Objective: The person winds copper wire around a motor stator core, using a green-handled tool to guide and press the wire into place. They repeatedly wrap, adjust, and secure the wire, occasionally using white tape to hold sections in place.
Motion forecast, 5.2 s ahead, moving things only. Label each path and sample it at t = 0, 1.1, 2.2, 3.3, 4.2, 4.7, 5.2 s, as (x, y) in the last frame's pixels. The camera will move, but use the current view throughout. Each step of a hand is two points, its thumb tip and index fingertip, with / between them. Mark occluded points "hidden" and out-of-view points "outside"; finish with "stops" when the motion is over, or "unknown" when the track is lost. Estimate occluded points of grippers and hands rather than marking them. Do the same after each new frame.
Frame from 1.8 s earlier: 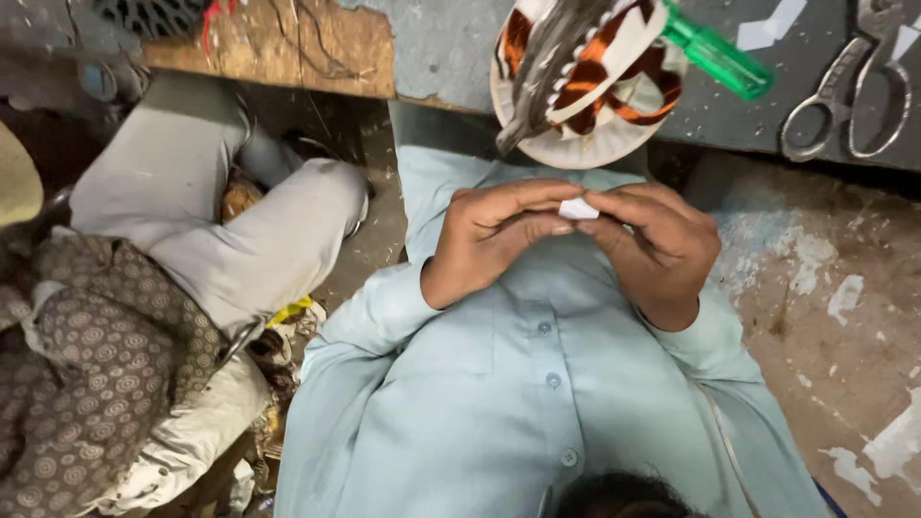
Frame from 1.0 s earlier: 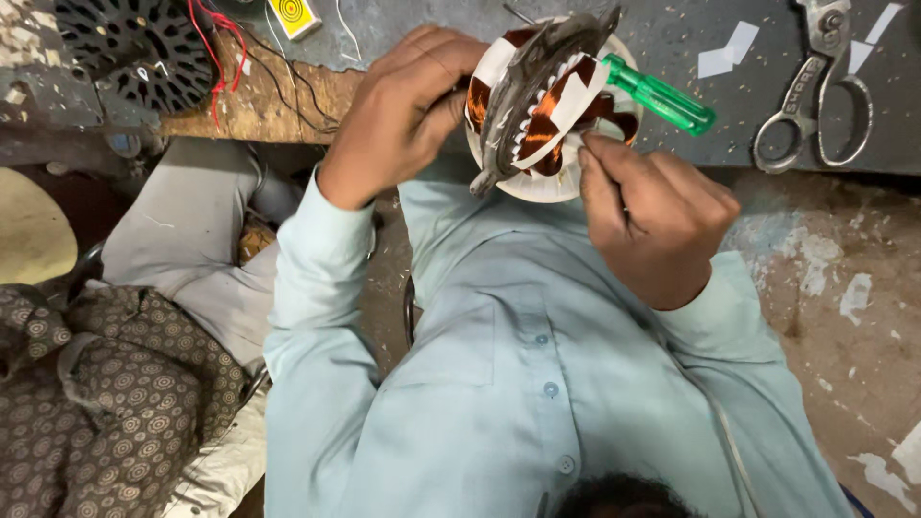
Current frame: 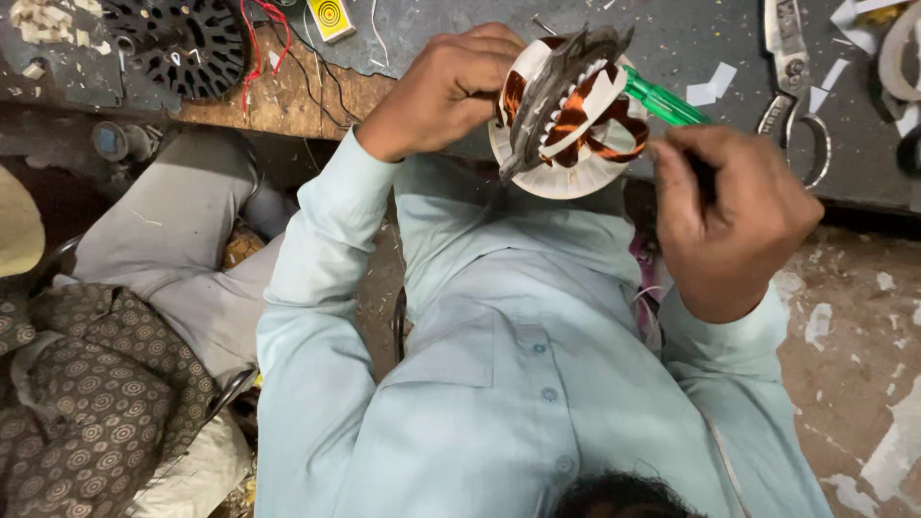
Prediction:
copper-wound motor stator with metal mounting tabs: (564, 101) (586, 93) (601, 86) (621, 89) (556, 121) (547, 126) (549, 120)
left hand: (509, 108)/(535, 82) (529, 76)/(551, 50) (527, 79)/(566, 52) (555, 74)/(580, 61) (511, 107)/(511, 94) (502, 97)/(499, 85) (525, 93)/(509, 77)
right hand: (642, 141)/(660, 130) (648, 136)/(646, 136) (666, 140)/(664, 122) (673, 101)/(678, 83) (625, 133)/(631, 119) (620, 129)/(634, 118) (623, 124)/(628, 130)

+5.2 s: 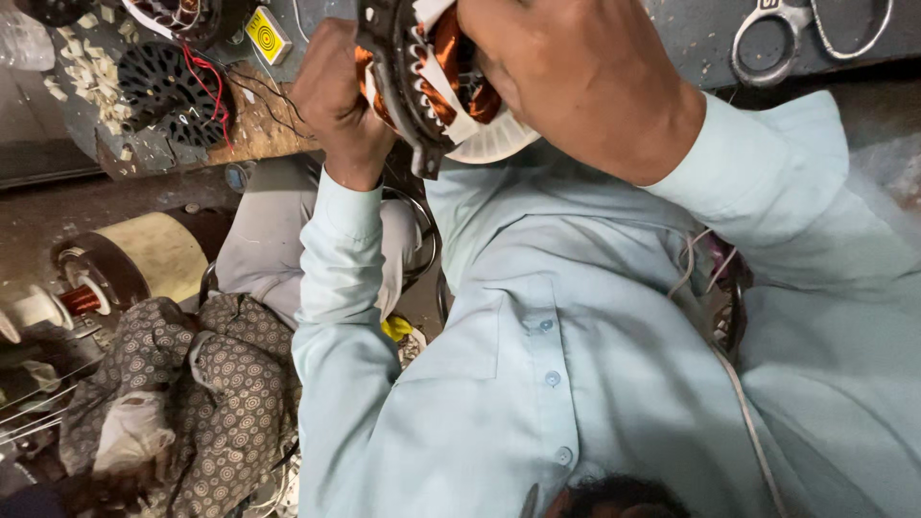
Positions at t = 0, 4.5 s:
copper-wound motor stator with metal mounting tabs: (414, 72) (430, 51)
left hand: (412, 44)/(385, 35) (270, 157)/(270, 163)

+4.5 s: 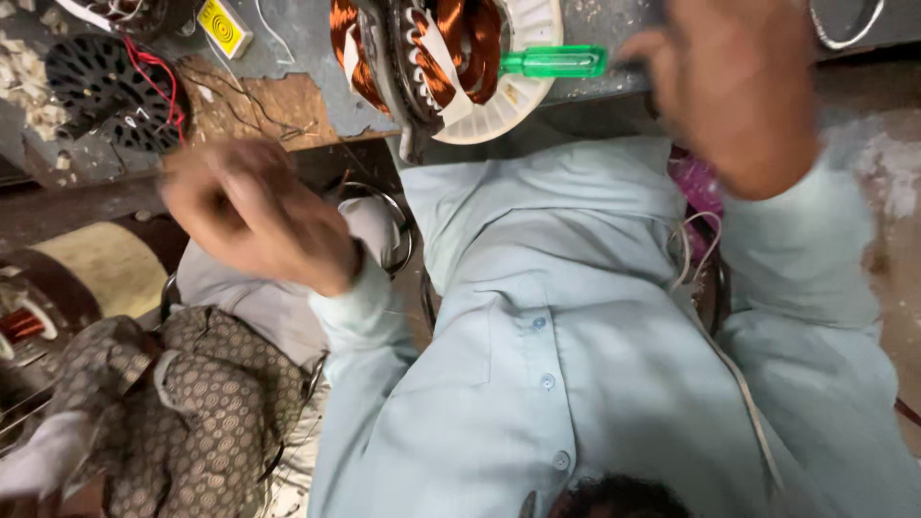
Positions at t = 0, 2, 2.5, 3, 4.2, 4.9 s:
copper-wound motor stator with metal mounting tabs: (410, 55) hidden hidden (388, 87) (422, 45) (351, 18)
green-handled screwdriver: (554, 62) (554, 62) (554, 62) (554, 62) outside hidden

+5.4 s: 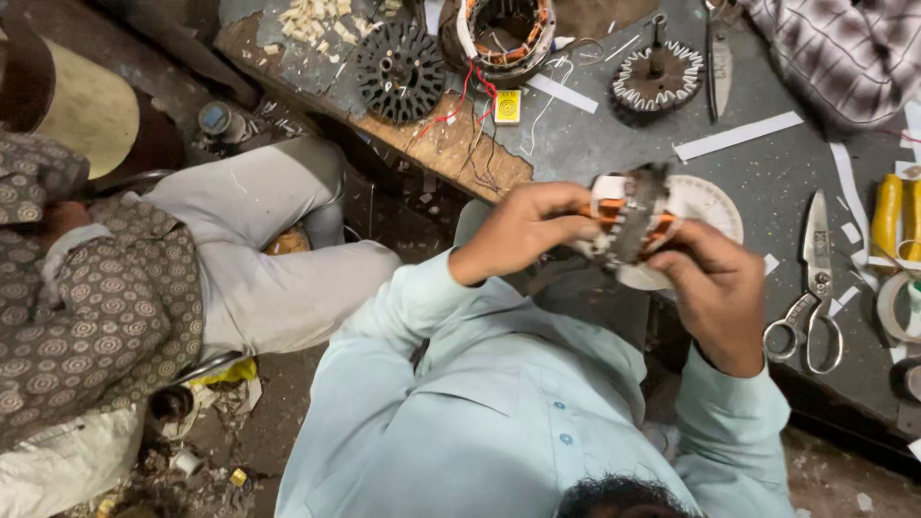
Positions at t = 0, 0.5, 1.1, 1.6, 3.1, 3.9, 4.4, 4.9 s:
copper-wound motor stator with metal mounting tabs: (633, 217) (582, 210) (637, 235) (648, 232) (689, 245) (702, 225) (662, 217) (655, 232)
white plastic spool: (696, 223) (778, 201) (848, 236) stops
left hand: (591, 228)/(601, 217) (556, 210)/(567, 200) (604, 224)/(616, 222) (617, 210)/(630, 205) (633, 248)/(636, 242) (642, 226)/(649, 220) (615, 223)/(624, 205) (600, 248)/(620, 218)
right hand: (656, 259)/(656, 227) (722, 237)/(747, 211) (651, 259)/(646, 226) (659, 261)/(652, 234) (679, 278)/(679, 266) (716, 244)/(697, 226) (667, 235)/(666, 210) (654, 257)/(653, 235)

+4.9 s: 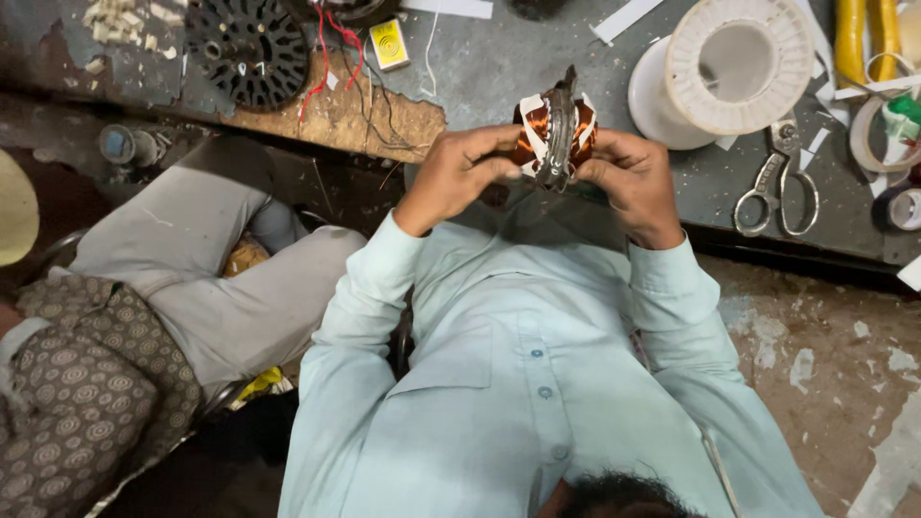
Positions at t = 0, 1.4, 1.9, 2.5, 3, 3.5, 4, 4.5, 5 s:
copper-wound motor stator with metal mounting tabs: (557, 132) (555, 128) (548, 118) (584, 151) (597, 144) (583, 146) (592, 159) (581, 162) (580, 153)
left hand: (515, 165)/(524, 126) (518, 151)/(520, 130) (541, 107)/(546, 32) (578, 116)/(588, 45) (605, 142)/(616, 74) (559, 129)/(572, 57) (532, 153)/(562, 133) (542, 155)/(555, 151) (567, 148)/(583, 113)
right hand: (567, 158)/(559, 133) (569, 150)/(562, 124) (535, 110)/(545, 33) (610, 135)/(598, 63) (609, 134)/(615, 59) (546, 222)/(631, 119) (602, 214)/(573, 164) (616, 167)/(593, 160) (592, 158)/(602, 127)

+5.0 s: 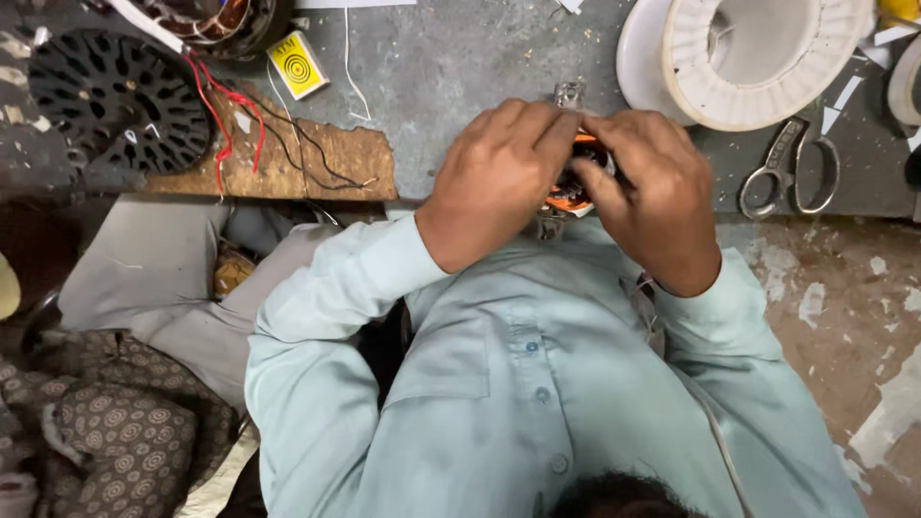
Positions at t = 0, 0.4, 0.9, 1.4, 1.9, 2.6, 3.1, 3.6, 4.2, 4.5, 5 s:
copper-wound motor stator with metal mounting tabs: (573, 167) (565, 149) (568, 164) (558, 167) (569, 168) (564, 166) (562, 159) (566, 152) (625, 189) (628, 179) (636, 188)
left hand: (555, 163)/(569, 120) (547, 159)/(568, 103) (558, 154)/(567, 126) (556, 145)/(541, 134) (548, 209)/(569, 187) (534, 221)/(549, 206) (536, 217)/(553, 201) (561, 200)/(601, 169) (614, 163)/(615, 142) (607, 158)/(615, 137) (647, 141)/(652, 105)
right hand: (588, 165)/(595, 129) (581, 150)/(588, 114) (589, 163)/(591, 129) (577, 138)/(585, 129) (584, 213)/(589, 190) (585, 212)/(572, 206) (584, 219)/(575, 201) (649, 226)/(632, 207) (651, 172)/(657, 146) (650, 154)/(641, 126) (704, 158)/(717, 121)

